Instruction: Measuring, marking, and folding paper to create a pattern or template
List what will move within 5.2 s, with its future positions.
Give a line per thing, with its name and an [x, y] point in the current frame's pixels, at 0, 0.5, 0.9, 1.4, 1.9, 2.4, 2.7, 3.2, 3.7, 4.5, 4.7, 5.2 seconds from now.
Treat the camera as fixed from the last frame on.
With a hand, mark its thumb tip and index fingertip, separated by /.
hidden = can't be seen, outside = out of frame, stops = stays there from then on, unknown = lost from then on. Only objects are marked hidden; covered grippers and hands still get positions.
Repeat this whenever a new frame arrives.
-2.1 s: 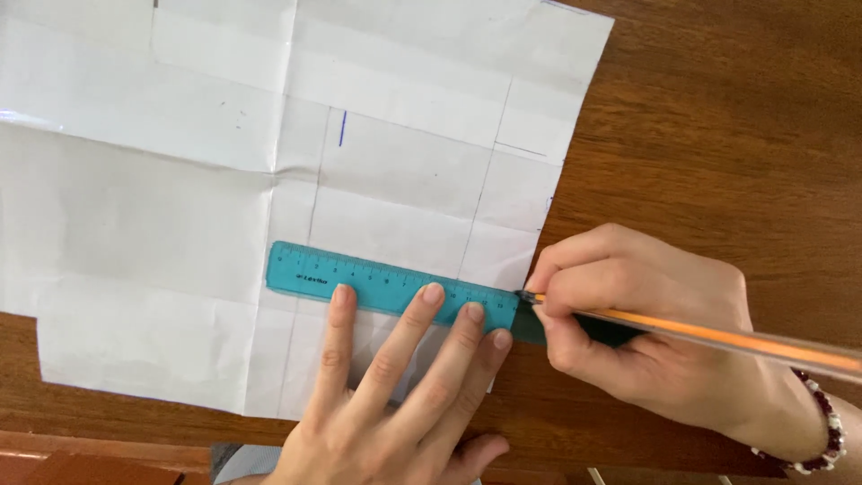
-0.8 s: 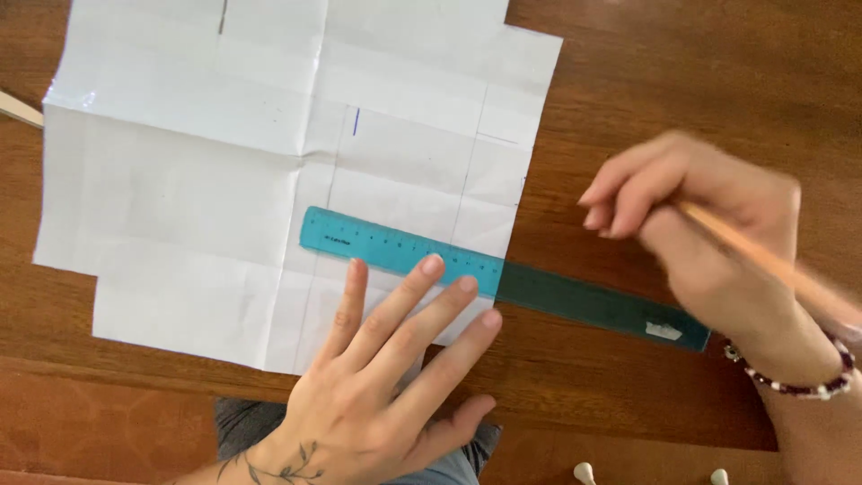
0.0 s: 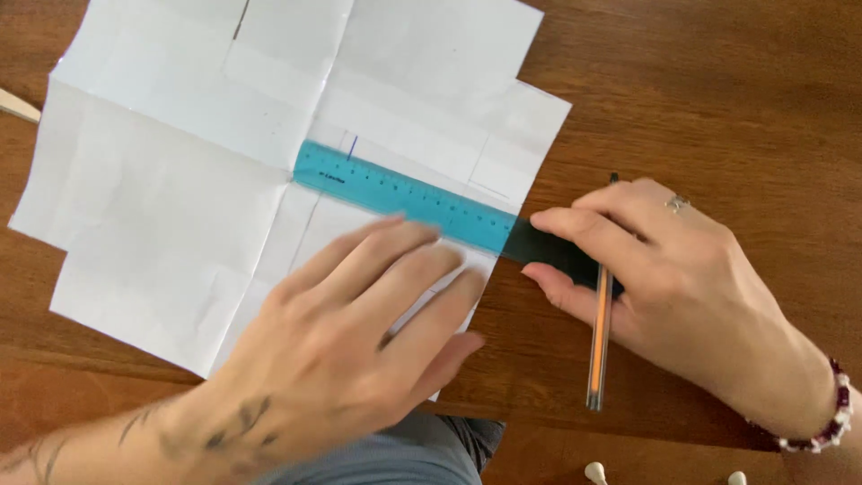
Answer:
teal plastic ruler: [509, 234] [515, 226] [509, 220] [509, 222] [511, 215] [513, 213] [513, 215] [513, 214] [556, 143] [670, 84] [681, 84] [681, 84]
orange ballpoint pen: [603, 294] [607, 291] [605, 285] [610, 284] [671, 216] [656, 213] [655, 225] [686, 224] [637, 214] [656, 132] [669, 129] [686, 99]
left hand: [478, 319]/[471, 279] [505, 340]/[505, 221] [507, 337]/[518, 225] [502, 332]/[514, 222] [502, 337]/[514, 227] [501, 327]/[517, 225] [504, 331]/[516, 229] [509, 341]/[514, 227] [434, 248]/[436, 210] [171, 267]/[155, 226] [114, 277]/[113, 222] [373, 295]/[455, 217]
right hand: [537, 265]/[544, 221] [538, 257]/[554, 214] [536, 254]/[549, 216] [539, 256]/[556, 220] [618, 211]/[574, 212] [552, 205]/[558, 203] [547, 200]/[555, 211] [594, 220]/[603, 216] [580, 180]/[589, 146] [703, 105]/[667, 90] [726, 97]/[681, 68] [754, 239]/[745, 221]

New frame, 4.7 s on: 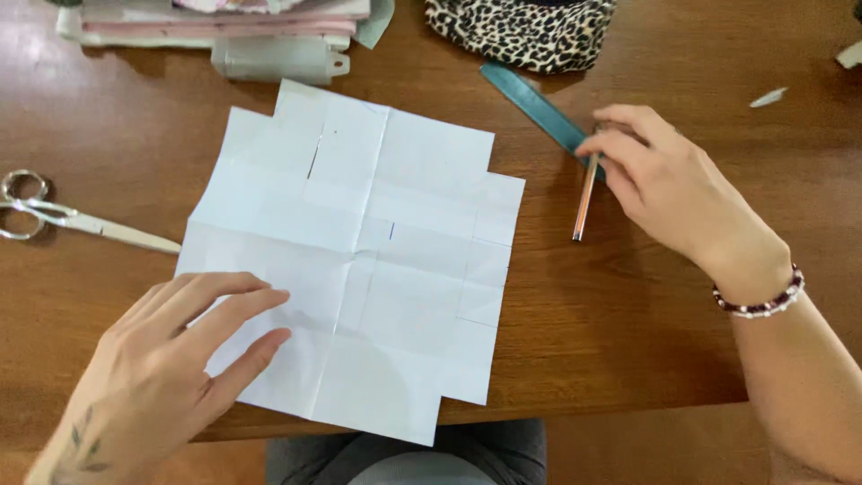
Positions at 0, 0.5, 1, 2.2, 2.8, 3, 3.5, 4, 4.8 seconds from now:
white paper template with printed back: [352, 255] [352, 255] [368, 279] [350, 270] [346, 260] stops
orange ballpoint pen: [589, 183] [589, 162] stops
left hand: [279, 333]/[281, 297] [431, 322]/[474, 260] [447, 334]/[527, 194] [461, 229]/[480, 193] [483, 275]/[472, 209] [483, 270]/[470, 209] [480, 266]/[467, 212] [481, 268]/[474, 210] [474, 263]/[483, 195]
right hand: [612, 161]/[583, 150] [650, 235]/[643, 226] [630, 314]/[654, 272] [522, 225]/[501, 206] [528, 217]/[495, 199] [527, 219]/[493, 199] [530, 211]/[502, 200] [525, 202]/[505, 194] [517, 205]/[503, 196]

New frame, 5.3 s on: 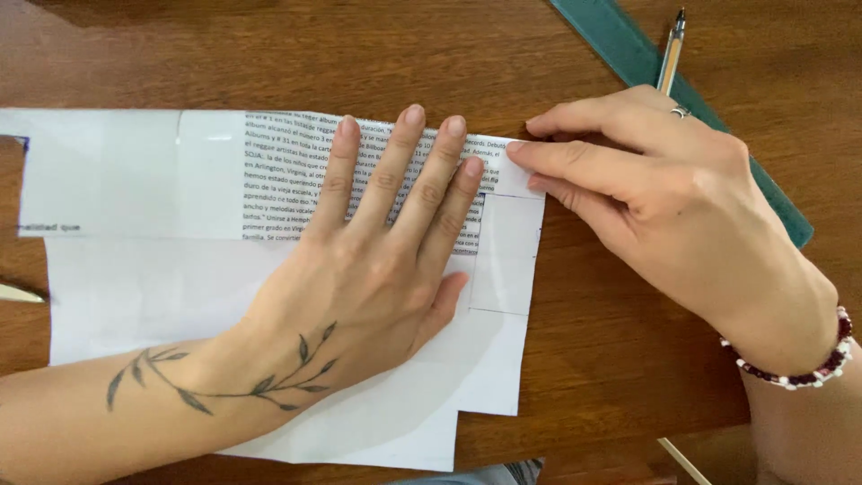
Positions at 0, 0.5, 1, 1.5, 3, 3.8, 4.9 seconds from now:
white paper template with printed back: [269, 264] [267, 269] [278, 280] [268, 287] [289, 252] [311, 228] [310, 222]
teal plastic ruler: [657, 84] [657, 84] [657, 84] [657, 84] [453, 425] [455, 390] [453, 391]
orange ballpoint pen: [667, 81] [667, 81] [679, 189] [768, 122] [779, 331] stops
left hand: [467, 274]/[483, 159] [470, 304]/[483, 167] [477, 300]/[491, 160] [471, 311]/[489, 171] [432, 269]/[442, 237] [435, 291]/[488, 212] [430, 290]/[481, 208]
right hand: [542, 166]/[519, 153] [540, 172]/[528, 153] [664, 184]/[691, 120] [777, 147]/[775, 109] [425, 433]/[475, 347] [443, 404]/[476, 337] [495, 404]/[475, 339]

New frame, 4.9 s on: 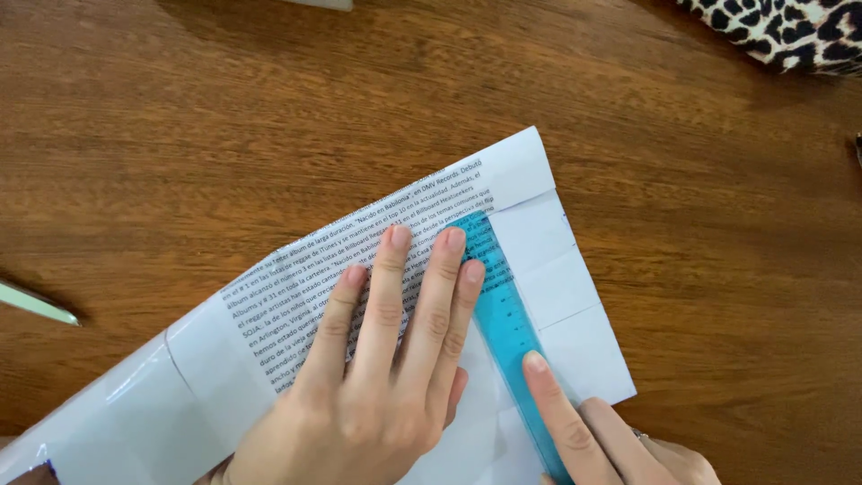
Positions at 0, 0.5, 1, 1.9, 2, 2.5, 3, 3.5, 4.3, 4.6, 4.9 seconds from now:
white paper template with printed back: [323, 377] [324, 378] [323, 377] [323, 380] [324, 379] [324, 379] [327, 382] [327, 383] [331, 416] [346, 426] [314, 459]
teal plastic ruler: [550, 431] [549, 430] [549, 430] [551, 433] [552, 433] [553, 433] [554, 435] [563, 433] [746, 251] [696, 160] [696, 160]
left hand: [471, 366]/[475, 256] [468, 365]/[478, 256] [471, 368]/[476, 257] [469, 370]/[479, 259] [469, 368]/[478, 258] [473, 368]/[482, 256] [472, 371]/[481, 258] [482, 373]/[477, 257] [462, 379]/[455, 276] [378, 343]/[422, 329] [314, 341]/[373, 359]
right hand: [599, 415]/[545, 359] [577, 439]/[550, 356] [556, 457]/[549, 360] [553, 461]/[548, 363] [550, 457]/[547, 361] [548, 457]/[544, 361] [545, 467]/[546, 362] [563, 467]/[549, 363] [725, 310]/[714, 230] outside/[550, 420] outside

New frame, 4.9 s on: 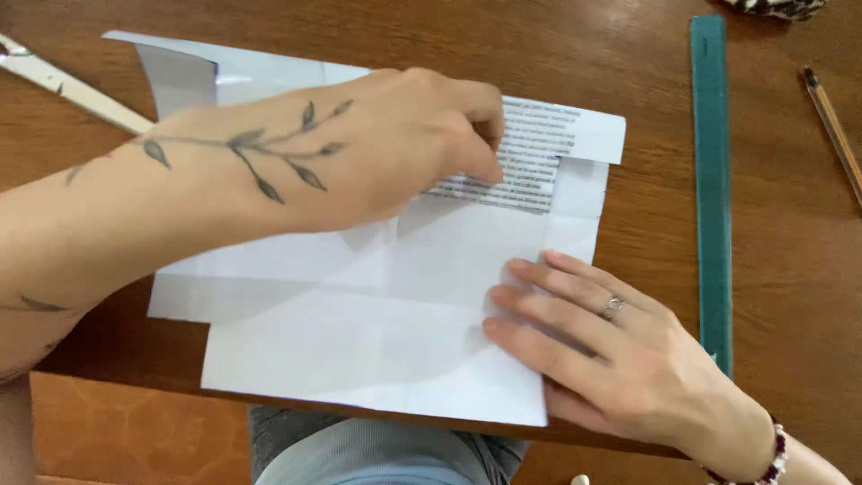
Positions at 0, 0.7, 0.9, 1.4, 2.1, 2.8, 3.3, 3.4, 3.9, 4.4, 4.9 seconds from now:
white paper template with printed back: [370, 236] [355, 196] [366, 198] [364, 194] [380, 195] [382, 198] [378, 192] stops
left hand: [415, 154]/[451, 194] [413, 278]/[425, 193] [399, 266]/[450, 174] [420, 216]/[428, 201] [448, 338]/[513, 233] [457, 323]/[504, 224] [461, 326]/[511, 223] [460, 328]/[510, 223] [443, 278]/[509, 227] [443, 272]/[512, 231] [451, 294]/[511, 228]
right hand: [522, 388]/[490, 321] [528, 285]/[519, 261] [522, 284]/[512, 257] [488, 318]/[503, 253] [513, 334]/[550, 246] [517, 322]/[523, 244] [527, 322]/[524, 249] [525, 322]/[523, 248] [523, 336]/[525, 250] [530, 290]/[549, 234] [525, 302]/[553, 235]

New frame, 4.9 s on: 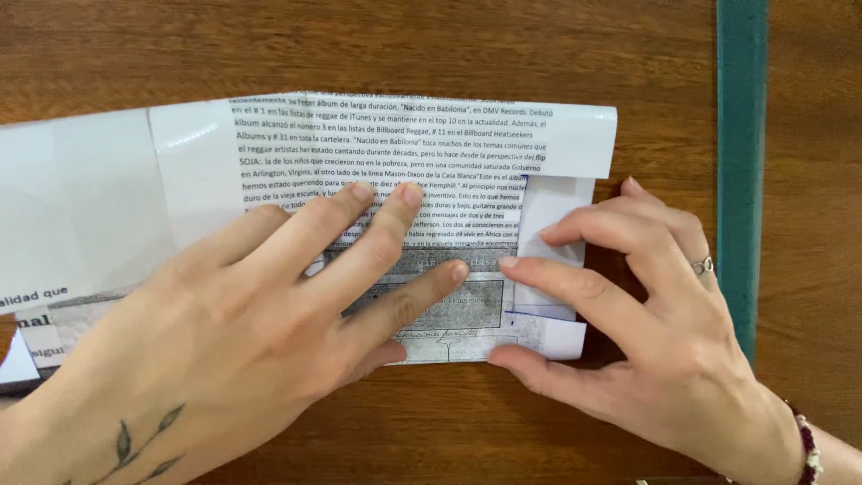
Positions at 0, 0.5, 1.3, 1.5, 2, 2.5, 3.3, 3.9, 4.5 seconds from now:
white paper template with printed back: [276, 236] [275, 234] [278, 332] [270, 324] hidden [525, 438] [509, 436] [477, 403] [470, 378]
left hand: [388, 352]/[457, 264] [400, 352]/[459, 263] [331, 430]/[328, 274] [349, 430]/[319, 262] unknown
right hand: [488, 344]/[514, 266] [506, 351]/[543, 334] [560, 430]/[617, 436] [566, 423]/[646, 402] unknown

